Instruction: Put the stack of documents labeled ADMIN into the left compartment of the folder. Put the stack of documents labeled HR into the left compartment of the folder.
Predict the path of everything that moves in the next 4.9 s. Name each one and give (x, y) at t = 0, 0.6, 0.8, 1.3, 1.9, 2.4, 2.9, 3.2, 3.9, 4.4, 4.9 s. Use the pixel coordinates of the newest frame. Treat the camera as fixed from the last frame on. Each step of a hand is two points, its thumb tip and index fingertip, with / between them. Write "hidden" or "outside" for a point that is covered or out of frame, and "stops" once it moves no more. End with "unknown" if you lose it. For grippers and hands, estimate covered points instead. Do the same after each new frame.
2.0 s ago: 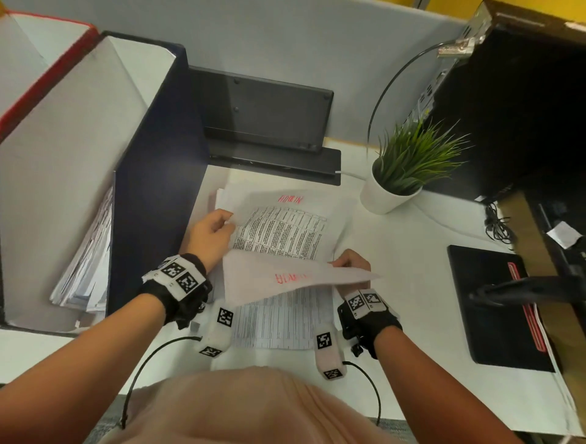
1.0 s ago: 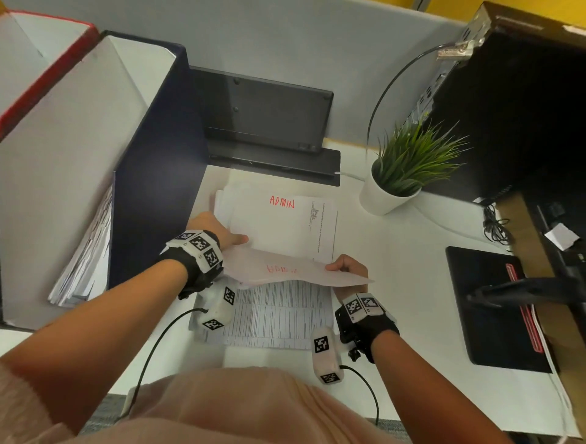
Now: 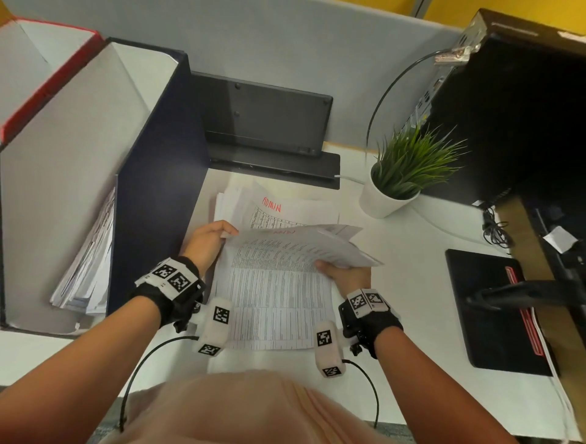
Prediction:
stack of documents labeled ADMIN: (282, 277) (279, 286) (279, 286) (279, 286) (298, 200) (290, 184) (271, 142) (17, 76) (70, 203) (83, 250) (83, 250)
left hand: (222, 235)/(237, 240) (250, 228)/(244, 233) (250, 237)/(249, 227) (237, 236)/(243, 236) (256, 194)/(253, 170) (247, 187)/(245, 174) (232, 174)/(225, 155) (91, 128)/(64, 83) (93, 204)/(86, 189) (91, 168)/(101, 138) (238, 182)/(247, 172)
right hand: (315, 261)/(335, 244) (331, 273)/(330, 269) (333, 273)/(332, 271) (316, 263)/(327, 251) (345, 196)/(353, 186) (318, 203)/(333, 195) (306, 198)/(324, 184) (303, 246)/(321, 224) (302, 286)/(336, 250) stops

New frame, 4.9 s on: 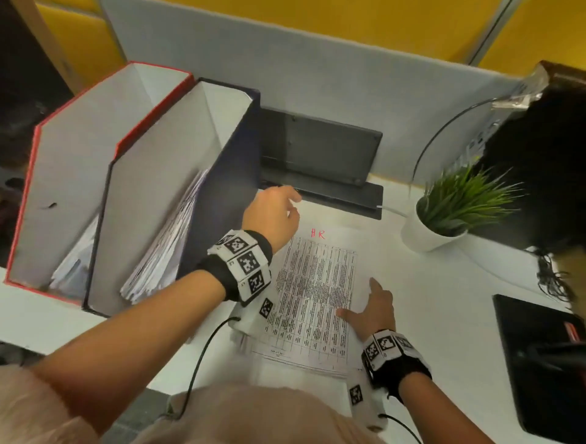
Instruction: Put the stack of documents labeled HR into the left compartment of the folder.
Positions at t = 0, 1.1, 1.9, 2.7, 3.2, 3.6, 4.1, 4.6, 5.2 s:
stack of documents labeled HR: (309, 295) (318, 289) (321, 307) (326, 294) (321, 300) (324, 300) (323, 292) (320, 298) (325, 305)
left hand: (292, 204)/(300, 196) (278, 240)/(288, 231) (288, 257)/(270, 256) (275, 246)/(294, 247) (288, 256)/(274, 259) (283, 258)/(276, 266) (273, 247)/(281, 243) (275, 247)/(281, 249) (281, 259)/(271, 264)
right hand: (334, 311)/(372, 280) (346, 286)/(388, 264) (370, 303)/(365, 299) (355, 290)/(370, 280) (373, 306)/(380, 308) (373, 307)/(375, 305) (373, 304)/(378, 304) (358, 297)/(359, 291) (368, 300)/(372, 295)

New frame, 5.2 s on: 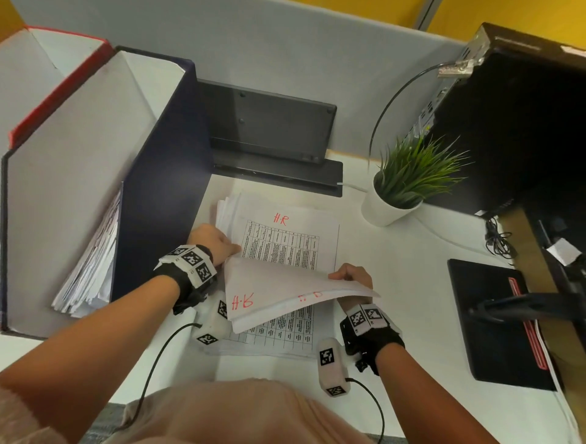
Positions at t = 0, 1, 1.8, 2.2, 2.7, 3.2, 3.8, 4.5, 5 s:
stack of documents labeled HR: (282, 293) (282, 290) (283, 295) (283, 293) (283, 278) (303, 206) (285, 211) outside outside
left hand: (240, 247)/(230, 253) (226, 230)/(234, 236) (236, 237)/(229, 254) (233, 236)/(242, 233) (235, 225)/(247, 232) (246, 195)/(249, 177) (259, 227)/(251, 212) outside outside
right hand: (331, 279)/(334, 273) (333, 284)/(333, 281) (331, 284)/(325, 280) (334, 280)/(332, 277) (326, 254)/(330, 263) (356, 205)/(363, 190) (308, 230)/(319, 219) (299, 259)/(313, 237) (302, 293)/(334, 261)

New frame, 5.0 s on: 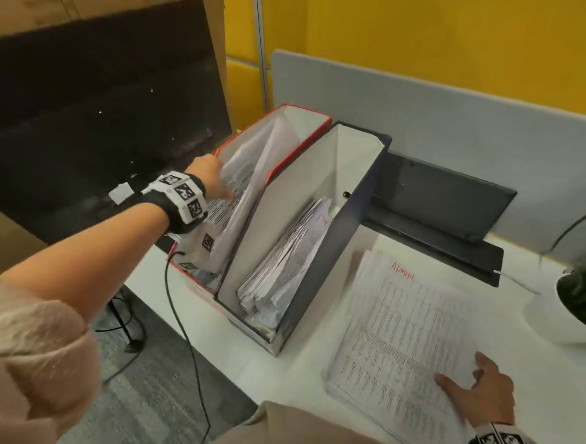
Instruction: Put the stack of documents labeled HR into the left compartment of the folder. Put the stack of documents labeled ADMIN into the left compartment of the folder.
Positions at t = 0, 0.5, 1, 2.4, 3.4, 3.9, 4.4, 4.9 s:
stack of documents labeled HR: (236, 192) (233, 219) (211, 222) stops
stack of documents labeled ADMIN: (403, 343) (403, 343) (403, 343) (414, 349) (410, 373) (417, 368) (408, 374) (414, 371)
left hand: (232, 197)/(219, 181) (242, 208)/(248, 179) (365, 156)/(374, 153) (375, 287)/(387, 284) (362, 304)/(366, 295) (371, 295)/(384, 300) (375, 303)/(356, 301) (374, 287)/(377, 276)
right hand: (430, 378)/(476, 358) (432, 379)/(475, 358) (431, 374)/(470, 351) (440, 352)/(493, 338) (472, 383)/(473, 381) (459, 360)/(485, 357) (460, 378)/(480, 391) (457, 366)/(475, 377)

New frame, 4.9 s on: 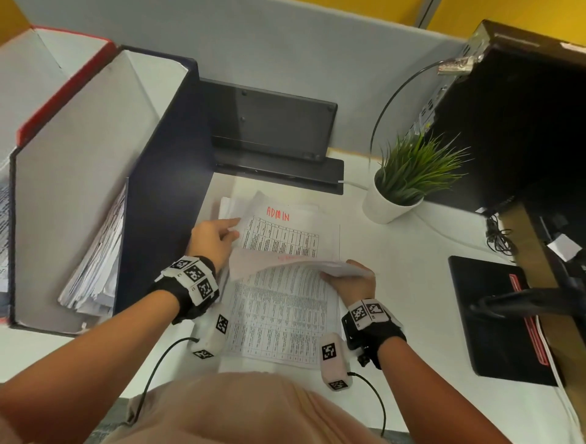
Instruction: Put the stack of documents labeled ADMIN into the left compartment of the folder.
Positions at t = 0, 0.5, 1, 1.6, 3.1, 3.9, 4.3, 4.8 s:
stack of documents labeled ADMIN: (282, 293) (283, 294) (285, 299) (284, 294) (289, 300) (284, 290) (300, 240) (310, 216)
left hand: (234, 232)/(235, 220) (229, 235)/(240, 235) (251, 255)/(232, 258) (242, 241)/(242, 242) (247, 237)/(229, 246) (239, 232)/(256, 231) (270, 230)/(267, 214) (269, 206)/(265, 201)
right hand: (320, 271)/(334, 274) (322, 274)/(335, 271) (340, 286)/(338, 278) (338, 277)/(340, 276) (332, 276)/(335, 272) (324, 265)/(335, 264) (342, 229)/(345, 221) (332, 208)/(344, 193)

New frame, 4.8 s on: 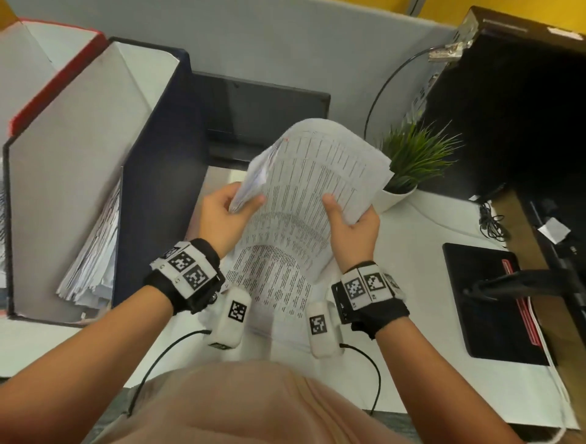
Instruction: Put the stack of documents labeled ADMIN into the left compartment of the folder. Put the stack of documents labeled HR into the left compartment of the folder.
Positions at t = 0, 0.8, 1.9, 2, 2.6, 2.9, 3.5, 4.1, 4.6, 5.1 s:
stack of documents labeled ADMIN: (304, 201) (249, 100) (110, 211) (112, 209) (79, 229) stops
stack of documents labeled HR: (270, 284) (270, 284) (270, 284) (270, 284) (270, 284) (270, 284) (279, 269) (281, 270) (278, 274) (277, 278)
left hand: (265, 195)/(260, 190) (215, 148)/(207, 127) (108, 210)/(110, 205) (108, 217)/(108, 205) (220, 133)/(227, 125) (244, 235)/(241, 225) (243, 233)/(233, 253) (230, 232)/(237, 233) (230, 240)/(229, 242) (243, 236)/(233, 240)
right hand: (326, 195)/(338, 181) (315, 207)/(325, 190) (310, 281)/(337, 255) (310, 280)/(336, 256) (305, 278)/(328, 247) (305, 278)/(330, 248) (305, 278)/(331, 242) (313, 262)/(331, 246) (330, 272)/(329, 265) (331, 271)/(332, 270)

